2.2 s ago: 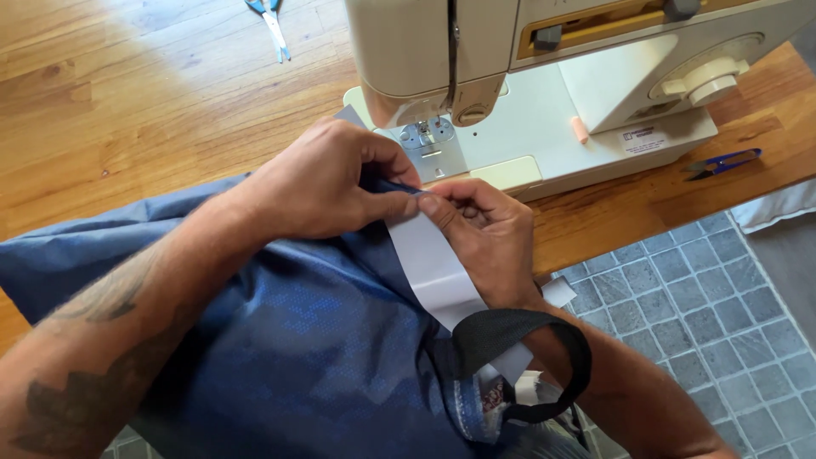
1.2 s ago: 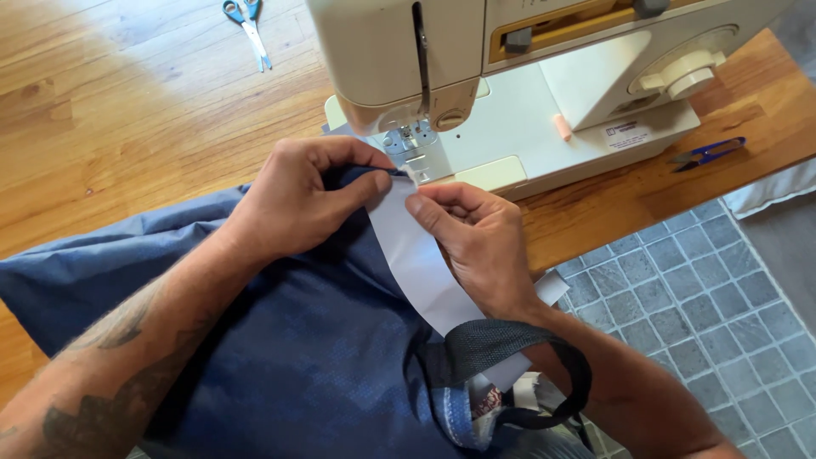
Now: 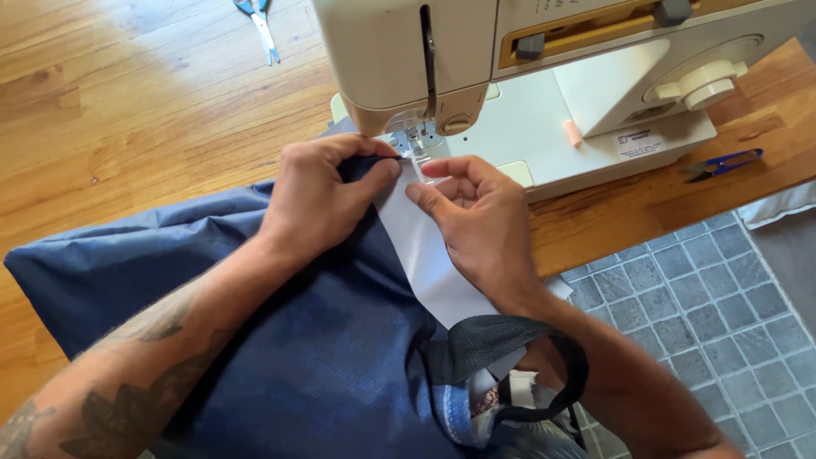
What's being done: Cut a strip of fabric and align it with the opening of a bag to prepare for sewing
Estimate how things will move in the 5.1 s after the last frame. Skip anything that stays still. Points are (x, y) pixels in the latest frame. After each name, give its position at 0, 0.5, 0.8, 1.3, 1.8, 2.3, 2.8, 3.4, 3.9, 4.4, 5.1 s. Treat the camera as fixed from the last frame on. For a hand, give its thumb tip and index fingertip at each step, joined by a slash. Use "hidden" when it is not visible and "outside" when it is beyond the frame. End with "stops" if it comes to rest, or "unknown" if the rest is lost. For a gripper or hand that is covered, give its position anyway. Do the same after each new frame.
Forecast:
navy blue fabric bag with black handles: (283, 329) (285, 323) (285, 318) (275, 302) (280, 308) (284, 309) (280, 304) (284, 295) (290, 294) (291, 293) (297, 289)
light grey fabric strip: (431, 268) (425, 269) (420, 262) (418, 247) (427, 251) (427, 254) (426, 253) (430, 250) (427, 254) (431, 255) (436, 253)
left hand: (396, 163)/(393, 154) (403, 161)/(397, 153) (401, 149)/(395, 142) (403, 147)/(384, 131) (403, 130)/(381, 142) (407, 132)/(387, 137) (402, 138)/(382, 136) (390, 182)/(401, 153) (387, 162)/(391, 158) (389, 158)/(390, 156) (386, 154)/(397, 131)
right hand: (411, 190)/(425, 173) (410, 175)/(410, 169) (408, 170)/(404, 163) (406, 168)/(410, 158) (415, 181)/(406, 150) (419, 189)/(414, 153) (421, 188)/(411, 155) (424, 187)/(419, 153) (422, 195)/(408, 157) (427, 196)/(413, 161) (424, 191)/(408, 152)

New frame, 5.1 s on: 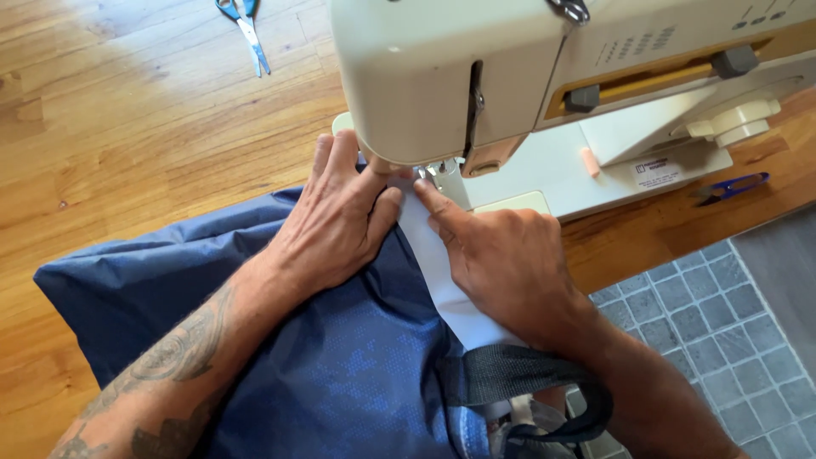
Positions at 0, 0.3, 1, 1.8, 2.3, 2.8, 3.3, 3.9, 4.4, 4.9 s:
light grey fabric strip: (449, 293) (447, 292) (447, 291) (465, 305) (453, 309) (448, 298) (450, 299) (452, 298) (467, 298) (456, 296)
left hand: (396, 190)/(408, 163) (399, 192)/(404, 172) (403, 194)/(410, 169) (404, 195)/(411, 174) (424, 223)/(405, 181) (423, 228)/(408, 177) (424, 227)/(402, 175) (428, 227)/(404, 174) (422, 209)/(410, 164) (409, 206)/(402, 165)
right hand: (434, 224)/(415, 181) (438, 230)/(416, 185) (436, 221)/(422, 179) (546, 430)/(504, 317) (505, 454)/(474, 366) (539, 340)/(516, 317) (465, 269)/(445, 260) (477, 263)/(442, 249) (470, 237)/(434, 223) (465, 236)/(426, 230)

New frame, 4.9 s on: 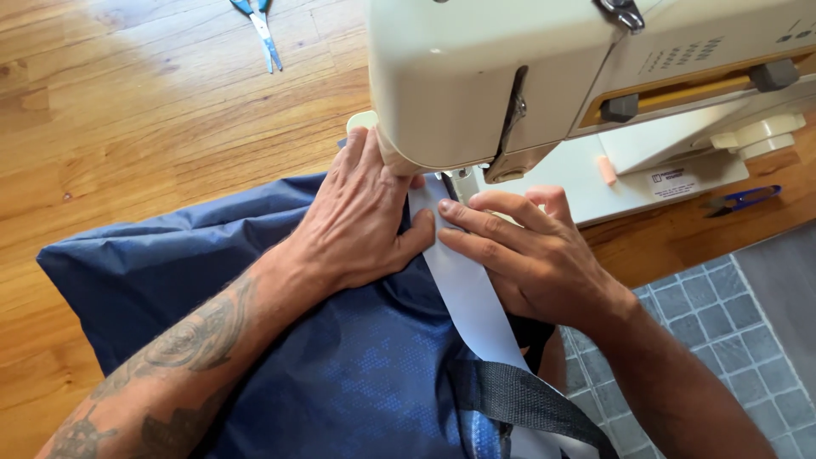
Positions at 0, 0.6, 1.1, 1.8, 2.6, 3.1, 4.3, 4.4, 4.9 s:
left hand: (426, 211)/(421, 170) (436, 202)/(424, 156) (426, 209)/(427, 173) (425, 209)/(437, 181) (423, 207)/(432, 177) (422, 208)/(432, 179) stops
right hand: (483, 243)/(443, 236) (483, 231)/(444, 219) (482, 238)/(445, 219) (478, 239)/(443, 218) (475, 239)/(441, 221) (477, 239)/(440, 220) (476, 100)/(482, 79) (482, 101)/(490, 84) (487, 106)/(509, 102)

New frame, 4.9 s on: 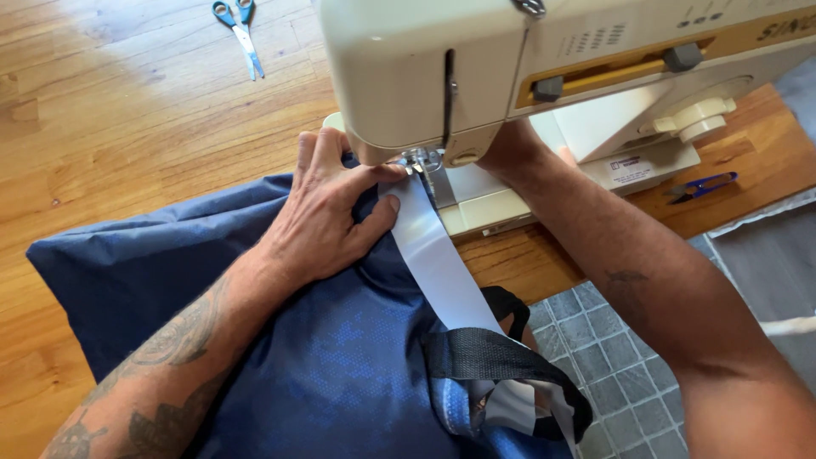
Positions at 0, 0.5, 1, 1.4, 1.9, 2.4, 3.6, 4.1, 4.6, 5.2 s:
navy blue fabric bag with black handles: (283, 319) (320, 335) (352, 359) (368, 378) (361, 384) (348, 368) (351, 353) (315, 335) (303, 328) (290, 304)
light grey fabric strip: (449, 283) (426, 278) (434, 297) (442, 294) (428, 295) (422, 286) (438, 291) (418, 278) (459, 298) (423, 270)
left hand: (396, 200)/(405, 173) (385, 195)/(393, 171) (379, 200)/(390, 174) (373, 196)/(382, 171) (369, 196)/(378, 165) (372, 196)/(381, 165) (385, 200)/(395, 176) (377, 197)/(385, 175) (397, 205)/(409, 179) (417, 208)/(403, 172)
right hand: (455, 101)/(474, 96) (608, 288)/(554, 299) (514, 420)/(496, 410) (517, 452)/(502, 434) (503, 448)/(497, 436) (490, 435)/(475, 422) (498, 431)/(488, 434) (464, 419)/(465, 366) (456, 262)/(449, 261) (456, 298)/(426, 289)

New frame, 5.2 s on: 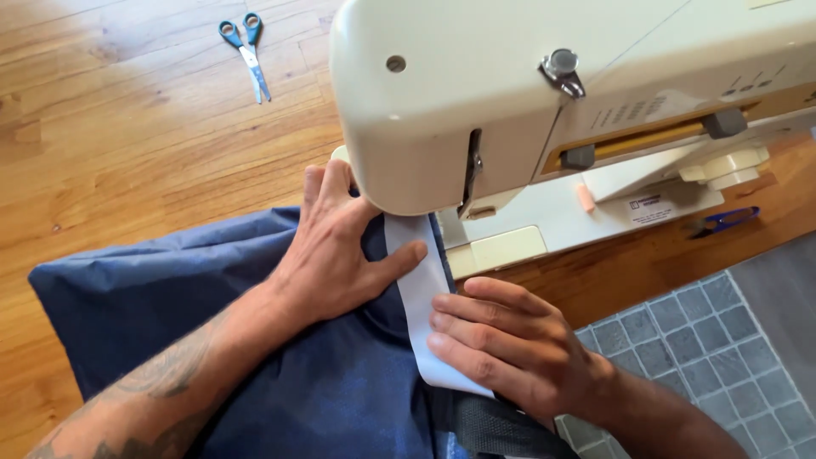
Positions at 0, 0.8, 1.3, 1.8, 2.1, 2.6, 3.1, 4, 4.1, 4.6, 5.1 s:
navy blue fabric bag with black handles: (287, 357) (285, 336) (284, 334) (287, 339) (284, 345) (278, 345) (282, 335) (281, 334) (282, 338) (287, 342) (298, 342)
light grey fabric strip: (427, 319) (433, 313) (451, 326) (446, 330) (449, 330) (449, 321) (446, 318) (447, 317) (448, 320) (447, 325) (437, 335)
left hand: (422, 247)/(407, 209) (420, 245)/(404, 219) (418, 244)/(400, 224) (413, 229)/(401, 208) (414, 229)/(399, 199) (414, 231)/(396, 204) (413, 226)/(396, 188) (415, 227)/(400, 189) (415, 230)/(402, 196) (416, 228)/(408, 184) (404, 222)/(404, 200)
right hand: (463, 359)/(431, 342) (472, 350)/(445, 335) (469, 282)/(430, 270) (469, 282)/(433, 268) (470, 279)/(437, 267) (521, 219)/(536, 232) (527, 205)/(535, 211) (512, 222)/(508, 215) (507, 224)/(500, 215) (466, 270)/(443, 260) (435, 250)/(425, 244)

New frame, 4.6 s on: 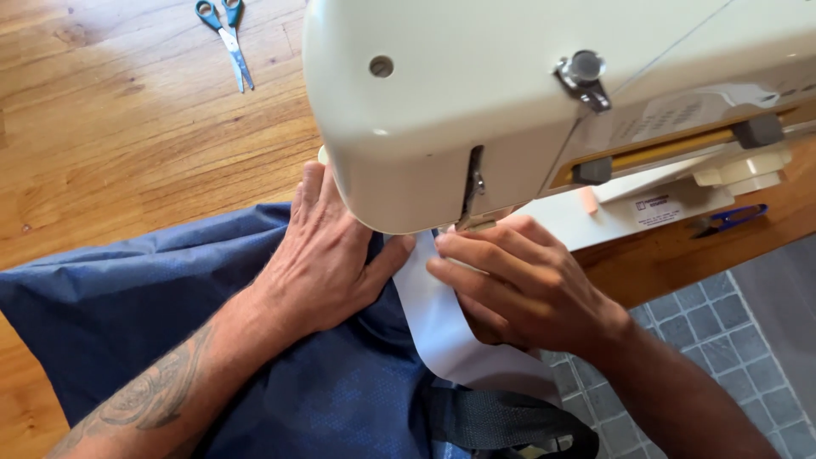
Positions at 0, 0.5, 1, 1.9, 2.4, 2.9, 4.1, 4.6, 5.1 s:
navy blue fabric bag with black handles: (268, 360) (279, 359) (274, 360) (274, 361) (267, 364) (257, 364) (263, 368) (258, 368) (269, 384)
light grey fabric strip: (440, 338) (430, 348) (395, 359) (402, 361) (469, 348) (412, 341) (443, 346) (446, 351) (463, 347)
left hand: (407, 233)/(399, 186) (394, 226)/(394, 201) (382, 240)/(381, 237) (396, 234)/(380, 231) (399, 239)/(402, 196) (384, 232)/(387, 222) (422, 262)/(405, 225) (422, 261)/(408, 224) (428, 259)/(409, 223)
right hand: (460, 280)/(436, 269) (427, 259)/(416, 252) (399, 378)/(408, 268) (441, 344)/(429, 281) (468, 397)/(479, 310) (450, 403)/(429, 392) (446, 308)/(428, 309) (445, 298)/(433, 320) (473, 273)/(477, 278)

